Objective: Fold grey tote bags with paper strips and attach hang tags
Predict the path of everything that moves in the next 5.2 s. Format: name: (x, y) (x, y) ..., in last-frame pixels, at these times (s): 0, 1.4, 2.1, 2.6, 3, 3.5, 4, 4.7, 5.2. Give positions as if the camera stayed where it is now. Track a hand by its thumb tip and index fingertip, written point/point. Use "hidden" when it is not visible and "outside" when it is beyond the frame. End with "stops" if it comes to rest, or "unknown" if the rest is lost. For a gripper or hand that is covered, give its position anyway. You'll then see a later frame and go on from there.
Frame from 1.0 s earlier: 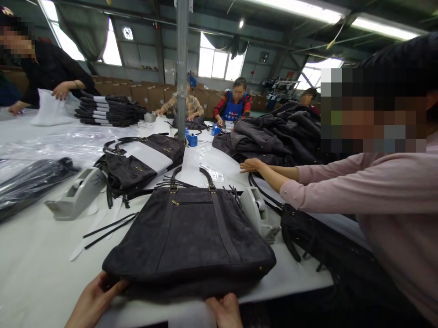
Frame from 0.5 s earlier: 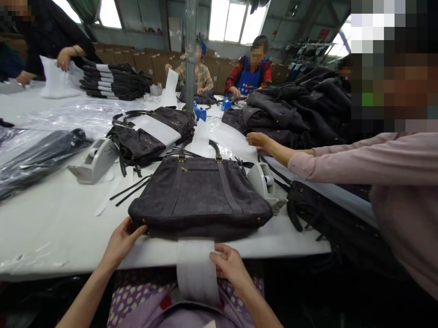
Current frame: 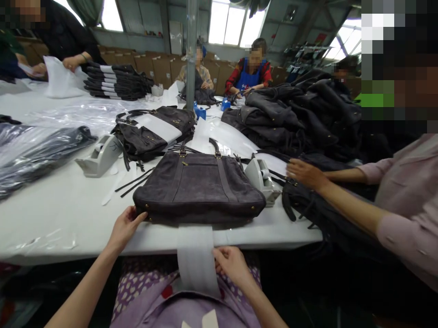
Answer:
dark grey tote bag: (199, 187) (197, 185) (192, 191) (195, 182) (191, 182) (197, 192) (199, 193) (198, 192) (195, 191)
white paper strip: (197, 260) (210, 237) stops
left hand: (148, 210)/(144, 209) (175, 251)/(169, 257) (151, 212)/(159, 213) unknown
right hand: (216, 242)/(215, 246) (221, 210)/(218, 192) (243, 211)/(236, 208) (244, 216)/(242, 216) (235, 215)/(228, 205) (243, 217)/(229, 202) (241, 217)/(229, 200) (233, 222)/(227, 203) (233, 225)/(229, 205)

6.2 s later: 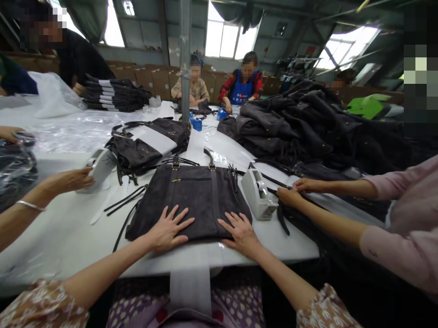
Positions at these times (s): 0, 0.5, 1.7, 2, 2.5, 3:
white paper strip: (190, 278) (190, 278) hidden hidden hidden (195, 147)
left hand: (187, 239)/(194, 221) (196, 243)/(204, 229) unknown

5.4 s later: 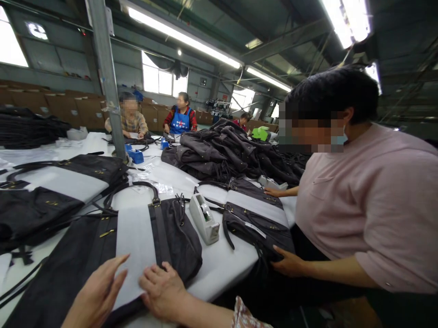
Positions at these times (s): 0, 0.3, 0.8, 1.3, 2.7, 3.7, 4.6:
white paper strip: (135, 246) (133, 247) (134, 247) (130, 251) (131, 234) (131, 252) (132, 252)
left hand: (123, 283)/(130, 262) (135, 309)/(146, 282) (136, 309)/(147, 286) (129, 315)/(147, 292) (134, 308)/(149, 280) (130, 311)/(148, 284) unknown
right hand: (141, 298)/(141, 283) (141, 302)/(139, 280) (141, 310)/(145, 282) (140, 311)/(143, 282) (120, 252)/(121, 238) outside (144, 275)/(152, 286)

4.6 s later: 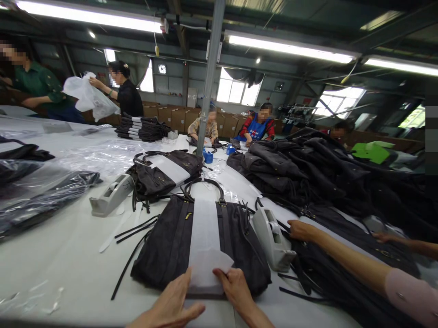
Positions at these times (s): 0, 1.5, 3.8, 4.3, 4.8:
right hand: (215, 267)/(218, 283) (200, 265)/(198, 249) unknown

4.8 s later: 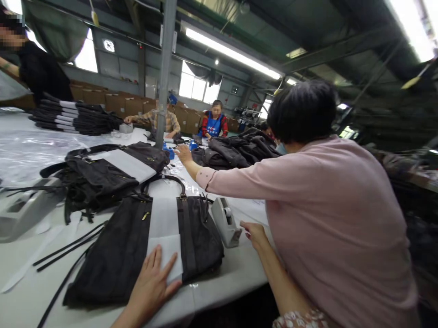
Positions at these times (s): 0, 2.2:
right hand: (243, 221)/(244, 220) (158, 234)/(157, 225)

